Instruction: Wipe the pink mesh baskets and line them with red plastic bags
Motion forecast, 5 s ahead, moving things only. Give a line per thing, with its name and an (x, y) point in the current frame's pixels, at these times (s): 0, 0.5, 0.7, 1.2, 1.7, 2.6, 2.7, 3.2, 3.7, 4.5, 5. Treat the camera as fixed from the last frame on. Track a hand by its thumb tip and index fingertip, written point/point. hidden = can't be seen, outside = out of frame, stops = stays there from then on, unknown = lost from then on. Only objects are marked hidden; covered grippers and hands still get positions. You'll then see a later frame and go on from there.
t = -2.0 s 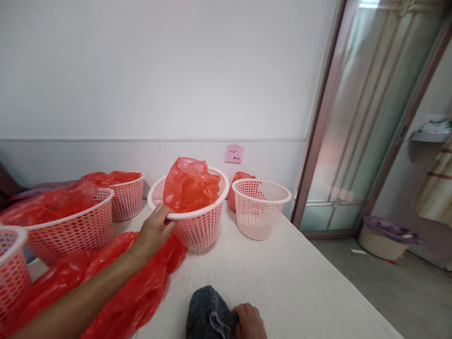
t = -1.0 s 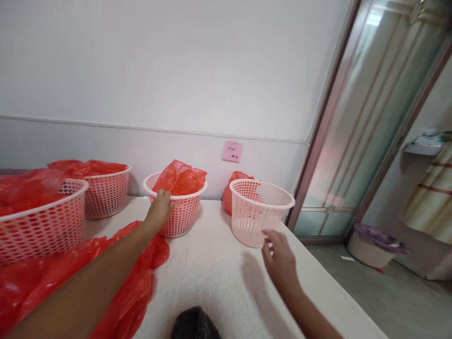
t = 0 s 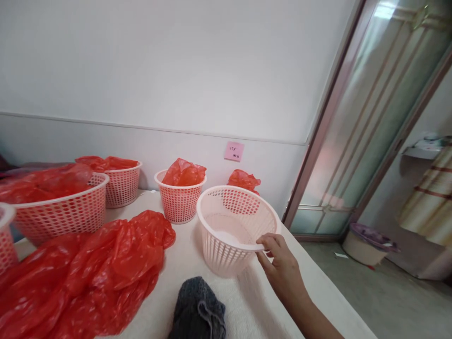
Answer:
pink mesh basket: (235, 229) (233, 244) (229, 245) (230, 244) (230, 244) (230, 244) (230, 244) (230, 244) (230, 244) (229, 252) (225, 289)
dark grey cloth: (199, 311) (197, 329) (200, 330) (192, 319) (197, 322) (202, 328) (196, 327) outside outside outside outside
red plastic bag: (124, 259) (124, 259) (124, 259) (124, 259) (124, 259) (124, 259) (124, 259) (135, 268) (142, 280) (101, 315) (71, 332)
right hand: (259, 247)/(256, 245) (260, 258)/(256, 257) (271, 263)/(268, 244) (200, 324)/(206, 294) (206, 325)/(200, 317) (217, 329)/(212, 308) (212, 332)/(205, 309) (208, 330)/(210, 300) (289, 321)/(284, 310) (251, 272)/(248, 274) (259, 325)/(252, 327)

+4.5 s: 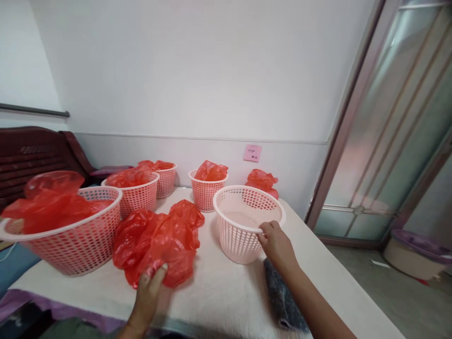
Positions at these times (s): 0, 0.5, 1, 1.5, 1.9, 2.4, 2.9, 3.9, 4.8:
pink mesh basket: (246, 222) (242, 235) (243, 248) stops
red plastic bag: (168, 252) (163, 246) (177, 225) (223, 208) (258, 198) (241, 204) (242, 205) (239, 200) (235, 211)
left hand: (161, 256)/(163, 260) (163, 194)/(162, 194) (176, 156)/(175, 158) (271, 106)/(286, 104) (236, 139)/(246, 148) (229, 243)/(236, 225) (203, 213)/(206, 216) (219, 213)/(216, 217) (209, 223)/(207, 227)
right hand: (260, 230)/(259, 233) (262, 250)/(259, 253) (239, 235)/(245, 211) (260, 201)/(259, 191) (301, 208)/(296, 206) (274, 217)/(270, 216) (285, 224)/(286, 226) (276, 219)/(265, 215) (285, 233)/(279, 237)

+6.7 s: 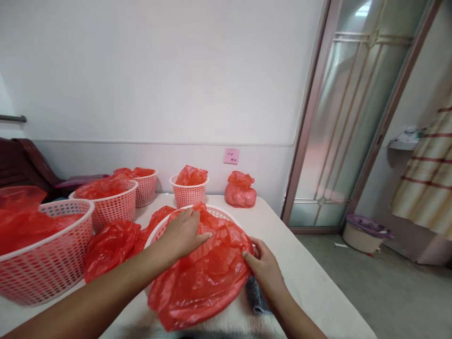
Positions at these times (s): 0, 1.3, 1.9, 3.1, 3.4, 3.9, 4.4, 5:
pink mesh basket: (199, 264) (194, 279) (193, 268) (194, 264) (200, 254) (206, 251) (205, 256) (197, 260)
red plastic bag: (201, 268) (199, 279) (208, 293) (212, 294) (210, 289) (204, 273) (201, 249) (190, 251)
left hand: (209, 232)/(199, 222) (196, 227)/(196, 223) (201, 273)/(199, 266) (202, 305)/(196, 288) (195, 259)/(191, 268) (181, 225)/(184, 222) (158, 286)/(167, 283) (176, 295)/(183, 281)
right hand: (244, 250)/(242, 238) (251, 261)/(248, 247) (251, 260)/(250, 248) (251, 262)/(242, 255) (253, 259)/(245, 254) (248, 253)/(248, 261) (245, 244)/(250, 254) (234, 247)/(233, 245)

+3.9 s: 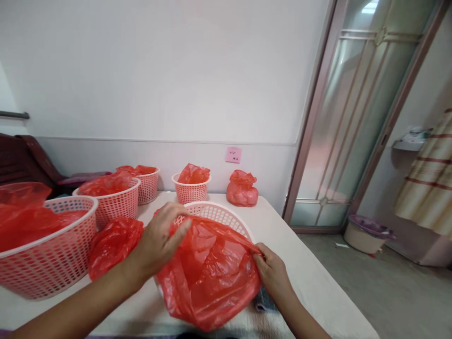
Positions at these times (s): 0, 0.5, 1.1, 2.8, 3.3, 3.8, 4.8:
pink mesh basket: (210, 250) (210, 254) (202, 258) (202, 256) (208, 264) (205, 265) (200, 277)
red plastic bag: (210, 271) (206, 247) (195, 249) (198, 278) (208, 282) (206, 280) (204, 274)
left hand: (187, 223)/(190, 219) (163, 283)/(173, 280) (181, 292)/(189, 279) unknown
right hand: (252, 252)/(252, 260) (249, 243)/(254, 253) (238, 246)/(238, 244) (249, 245)/(247, 227) (247, 219)/(247, 223) (247, 221)/(245, 224) (238, 218)/(242, 227)

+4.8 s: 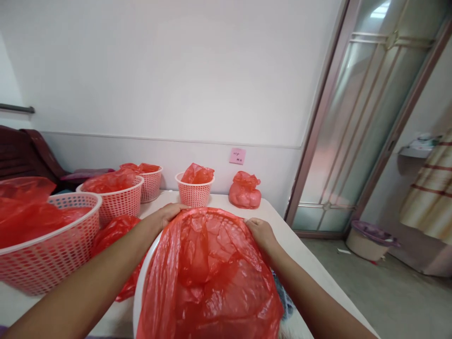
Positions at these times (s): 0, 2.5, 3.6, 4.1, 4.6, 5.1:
pink mesh basket: (206, 281) (213, 254) (221, 260) (220, 261) stops
red plastic bag: (210, 278) (214, 241) (222, 255) (221, 257) (220, 258) (217, 251)
right hand: (245, 220)/(249, 231) (250, 236)/(251, 243) (218, 294)/(214, 298) unknown

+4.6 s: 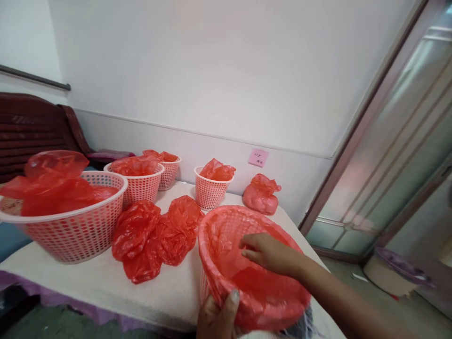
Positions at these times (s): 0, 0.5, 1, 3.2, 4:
red plastic bag: (251, 266) (248, 259) (248, 259) (246, 258) (250, 262)
left hand: (236, 283)/(241, 276) (200, 257)/(207, 255) (191, 257)/(197, 248) (198, 272)/(195, 268) (225, 269)/(215, 278)
right hand: (244, 257)/(241, 257) (251, 315)/(263, 320) (250, 316)/(260, 318) (320, 291)/(310, 290) (316, 256)/(311, 249)

